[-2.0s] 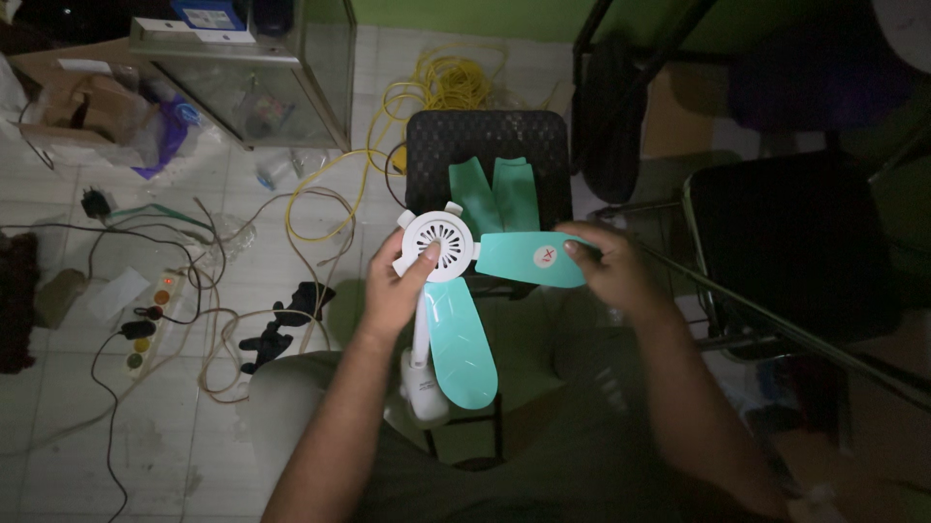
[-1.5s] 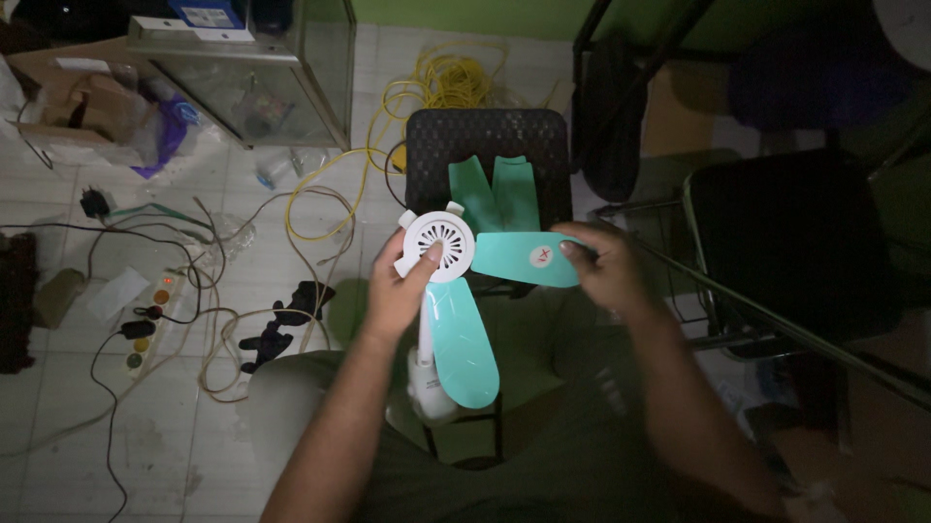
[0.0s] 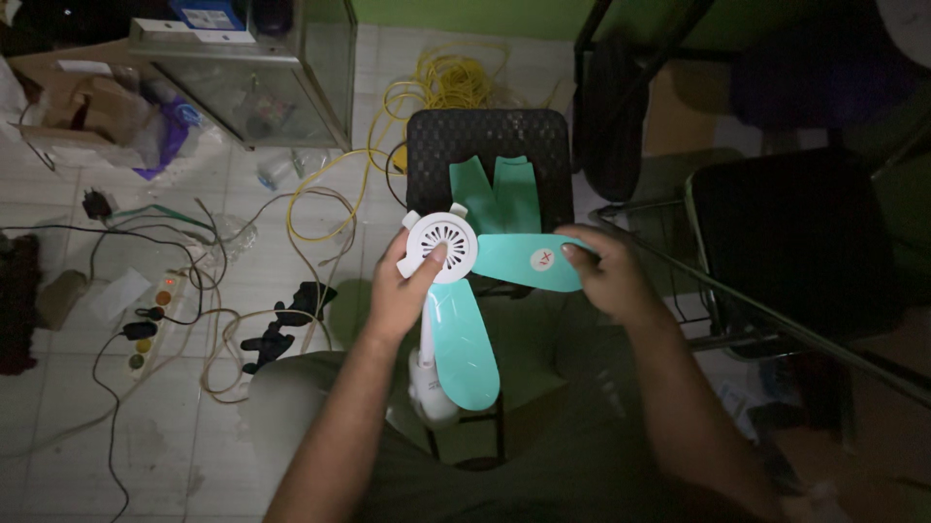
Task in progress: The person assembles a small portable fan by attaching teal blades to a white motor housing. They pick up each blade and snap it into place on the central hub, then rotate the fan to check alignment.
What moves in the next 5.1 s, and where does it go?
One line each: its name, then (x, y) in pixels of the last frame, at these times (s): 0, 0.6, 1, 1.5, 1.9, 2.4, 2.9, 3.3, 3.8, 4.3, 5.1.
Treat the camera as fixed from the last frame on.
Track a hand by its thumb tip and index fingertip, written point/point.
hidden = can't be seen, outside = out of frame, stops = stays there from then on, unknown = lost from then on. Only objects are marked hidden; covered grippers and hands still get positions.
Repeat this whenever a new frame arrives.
white clip fan with motor hub: (441, 247) (433, 238) (437, 246) (442, 257) (447, 257) (449, 258) (452, 260) (453, 262) (458, 268) (457, 269) (466, 271)
teal blade with round sticker: (531, 261) (519, 271) (514, 293) (511, 313) (515, 317) (516, 317) (517, 322) (519, 331) (519, 343) stops
teal blade with broken tip: (516, 196) (516, 196) (516, 196) (516, 196) (516, 196) (513, 206) (531, 196) (548, 235) (537, 242) stops
left hand: (441, 251)/(436, 231) (439, 246)/(427, 220) (440, 250)/(432, 229) (444, 261)/(444, 239) (450, 262)/(450, 240) (452, 262)/(450, 235) (453, 266)/(448, 239) (452, 267)/(453, 241) (459, 273)/(460, 246) (460, 274)/(462, 245) (467, 276)/(465, 246)
right hand: (561, 249)/(554, 235) (554, 265)/(549, 251) (543, 293)/(535, 291) (545, 265)/(537, 265) (522, 217)/(547, 200) (524, 219)/(545, 205) (554, 201)/(560, 189) (558, 225)/(559, 210) (546, 231)/(549, 218) stops

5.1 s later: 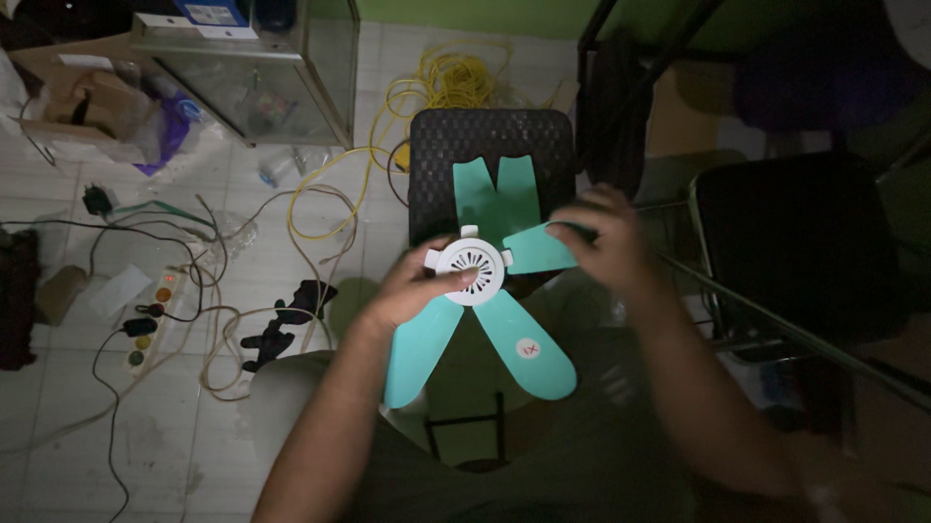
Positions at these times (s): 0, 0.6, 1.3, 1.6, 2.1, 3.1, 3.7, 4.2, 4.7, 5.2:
white clip fan with motor hub: (470, 272) (474, 280) (477, 286) (479, 284) (480, 289) (482, 289) (473, 294) (458, 277) (435, 276) (432, 270)
teal blade with round sticker: (527, 346) (519, 339) (520, 347) (525, 347) (520, 353) (519, 357) (492, 362) (447, 359) (395, 354) (348, 350)
teal blade with broken tip: (544, 248) (553, 258) (556, 263) (556, 263) (551, 271) (548, 272) (522, 295) (502, 301) (474, 317) (482, 328)
left hand: (471, 277)/(469, 246) (482, 299)/(479, 260) (485, 307)/(483, 261) (486, 302)/(483, 262) (488, 308)/(487, 267) (491, 302)/(489, 267) (481, 315)/(474, 265) (465, 305)/(418, 239) (441, 309)/(444, 250) (426, 301)/(444, 250)
right hand: (548, 231)/(555, 220) (561, 242)/(566, 233) (568, 247)/(576, 236) (566, 246)/(572, 238) (559, 254)/(567, 247) (547, 264)/(552, 250) (517, 283)/(512, 279) (504, 283)/(500, 277) (474, 298)/(471, 292) (517, 238)/(524, 234)

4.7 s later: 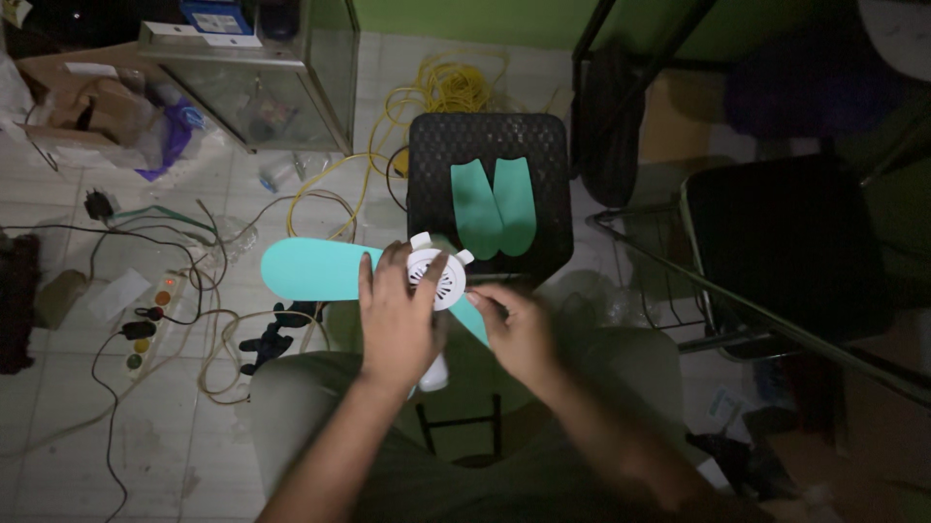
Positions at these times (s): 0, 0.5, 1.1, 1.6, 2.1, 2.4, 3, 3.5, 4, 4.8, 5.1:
white clip fan with motor hub: (435, 278) (431, 271) (438, 263) (442, 260) (454, 260) (458, 265) (462, 270) (461, 276) stops
teal blade with round sticker: (395, 354) (348, 350) (354, 339) (351, 336) (359, 332) (357, 330) (352, 334) (344, 337) stops
teal blade with broken tip: (473, 318) (481, 329) (487, 324) (490, 325) (499, 329) (497, 337) (492, 345) (482, 353) (480, 360) stops
plain teal rounded blade: (514, 206) (514, 206) (515, 207) (571, 197) (556, 249) (562, 268) (557, 275) (552, 280) (550, 284) stops
left hand: (441, 311)/(443, 251) (426, 302)/(444, 251) (435, 297)/(452, 246) (438, 293)/(457, 240) (451, 295)/(470, 243) (446, 304)/(476, 249) (442, 298)/(483, 260) (436, 306)/(482, 265) (437, 314)/(483, 269) (439, 306)/(481, 267) (435, 306)/(480, 268)
right hand: (473, 300)/(470, 294) (516, 241)/(522, 237) (529, 221)/(547, 207) (584, 210)/(588, 201) (579, 256)/(581, 244) (580, 266)/(577, 249) (574, 270)/(567, 254) (566, 274)/(559, 255) (562, 275)/(557, 259) (559, 275)/(553, 259) (557, 280)/(549, 264)

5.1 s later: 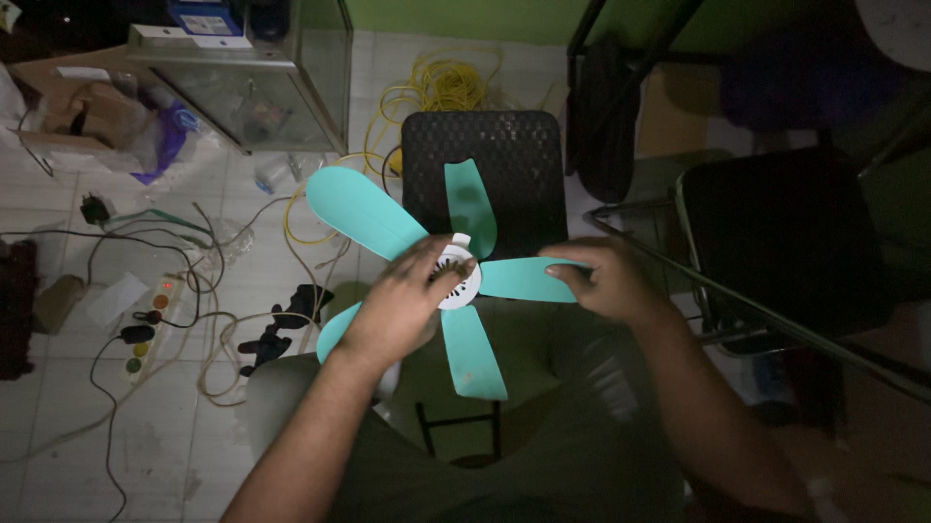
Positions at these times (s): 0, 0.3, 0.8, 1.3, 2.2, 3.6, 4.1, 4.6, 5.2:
white clip fan with motor hub: (451, 276) (462, 283) (462, 287) (454, 291) (429, 285) (406, 268) (422, 273) (436, 282) (438, 286)
teal blade with round sticker: (336, 333) (344, 325) (339, 320) (321, 284) (306, 260) (287, 250) (306, 239) (326, 233) (334, 235)
teal blade with broken tip: (473, 354) (470, 358) (445, 366) (427, 356) hidden (324, 345) (327, 348) (332, 343) (334, 345)
plain teal rounded blade: (534, 279) (521, 290) (538, 327) (516, 339) (482, 352) (461, 324) (475, 344) (475, 357) (473, 363)
plain teal rounded blade: (470, 208) (470, 208) (470, 208) (470, 208) (470, 208) (475, 208) (530, 259) (531, 273) (530, 276)
left hand: (428, 302)/(471, 263) (443, 295)/(481, 275) (448, 313)/(478, 290) (422, 322)/(427, 273) (425, 320)/(448, 266) (408, 309)/(428, 244) (418, 310)/(447, 252) (423, 312)/(462, 260) (423, 315)/(467, 269)
right hand: (548, 274)/(541, 258) (512, 312)/(512, 269) (472, 314)/(466, 268) (459, 308)/(462, 263) (433, 309)/(444, 264) (495, 217)/(506, 200) (550, 254)/(551, 237) (549, 267)/(544, 250) (549, 270)/(544, 258)

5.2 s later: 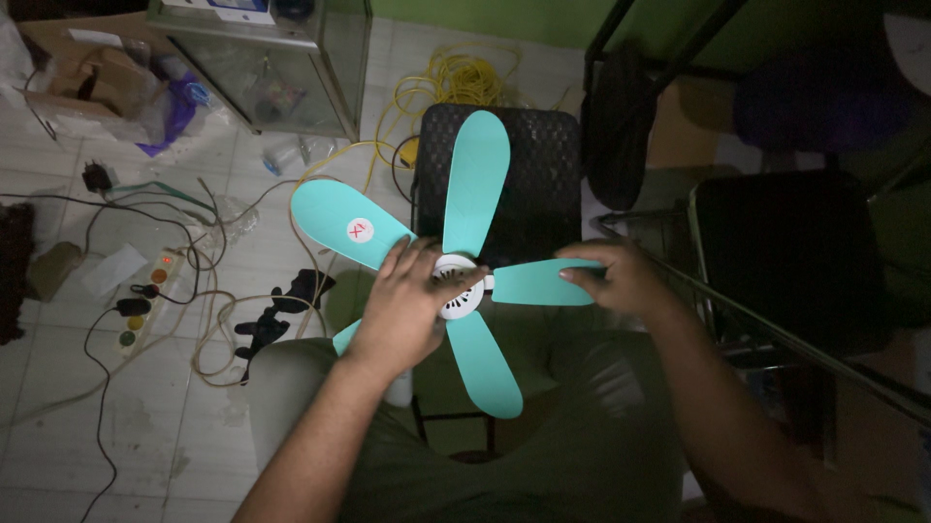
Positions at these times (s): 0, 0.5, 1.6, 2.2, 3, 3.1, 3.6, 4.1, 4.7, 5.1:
white clip fan with motor hub: (454, 286) (453, 284) (455, 285) (456, 285) (459, 281) (457, 282) (463, 284) (477, 284) (488, 279) (498, 272)
teal blade with round sticker: (354, 227) (352, 227) (355, 229) (358, 224) (362, 220) (361, 218) (370, 222) (396, 209) (431, 176) (457, 157)
teal blade with broken tip: (346, 338) (347, 339) (348, 339) (351, 335) (353, 329) (353, 327) (358, 329) (373, 323) (376, 290) (399, 277)
plain teal rounded blade: (484, 366) (487, 364) (489, 363) (488, 364) (487, 359) (486, 357) (494, 362) (494, 361) (469, 349) (468, 345)
plain teal rounded blade: (547, 282) (545, 283) (543, 281) (542, 278) (542, 278) (540, 277) (545, 279) (526, 284) (559, 325) (564, 323)
left hand: (436, 314)/(486, 271) (439, 312)/(485, 266) (438, 311)/(485, 266) (436, 306)/(471, 237) (437, 302)/(477, 239) (437, 302)/(478, 243) (443, 309)/(486, 248) (467, 291)/(503, 252) (455, 299)/(489, 270) (278, 285)/(255, 289)
right hand: (564, 277)/(558, 264) (560, 276)/(553, 261) (559, 276)/(554, 260) (554, 273)/(551, 257) (553, 271)/(547, 260) (551, 271)/(547, 259) (559, 276)/(553, 257) (490, 302)/(501, 264) (499, 299)/(503, 276) (509, 293)/(510, 274)

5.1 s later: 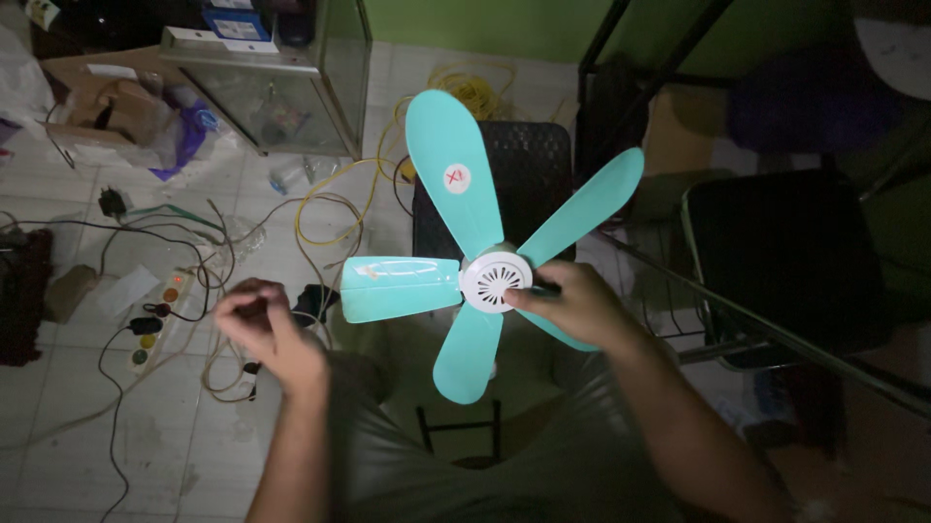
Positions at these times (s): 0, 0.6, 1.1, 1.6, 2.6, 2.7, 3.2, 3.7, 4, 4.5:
white clip fan with motor hub: (496, 280) (499, 242) (487, 202) (454, 211) (479, 224) (476, 221) (464, 205) (449, 203) (443, 198) (454, 202)
teal blade with round sticker: (454, 171) (515, 112) (536, 120) (514, 123) (530, 136) (529, 125) (469, 74) (426, 81) (417, 72) (405, 62)
teal blade with broken tip: (400, 288) (392, 196) (421, 131) (425, 169) (520, 207) (526, 196) (562, 169) (543, 147) (511, 142) (457, 136)
plain teal rounded blade: (468, 353) (422, 329) (383, 248) (377, 264) (446, 290) (451, 278) (490, 274) (532, 270) (520, 278) (525, 301)
plain teal rounded blade: (560, 328) (540, 328) (499, 318) (427, 321) (399, 285) (393, 284) (399, 262) (454, 255) (458, 262) hidden
left hand: (285, 297)/(263, 301) (470, 321)/(463, 277) (472, 298)/(473, 270) (473, 318)/(480, 314) (508, 355)/(506, 326) (500, 357)/(498, 313) (473, 317)/(460, 274) (452, 319)/(452, 290) (437, 309)/(437, 293) (432, 328)/(432, 314)
right hand: (507, 300)/(508, 283) (510, 258)/(494, 259) (498, 257)/(482, 243) (524, 260)/(528, 235) (501, 243)/(505, 207) (494, 245)/(500, 206) (496, 255)/(496, 209) (560, 255)/(559, 232) (537, 298)/(517, 262) (506, 212)/(508, 171)

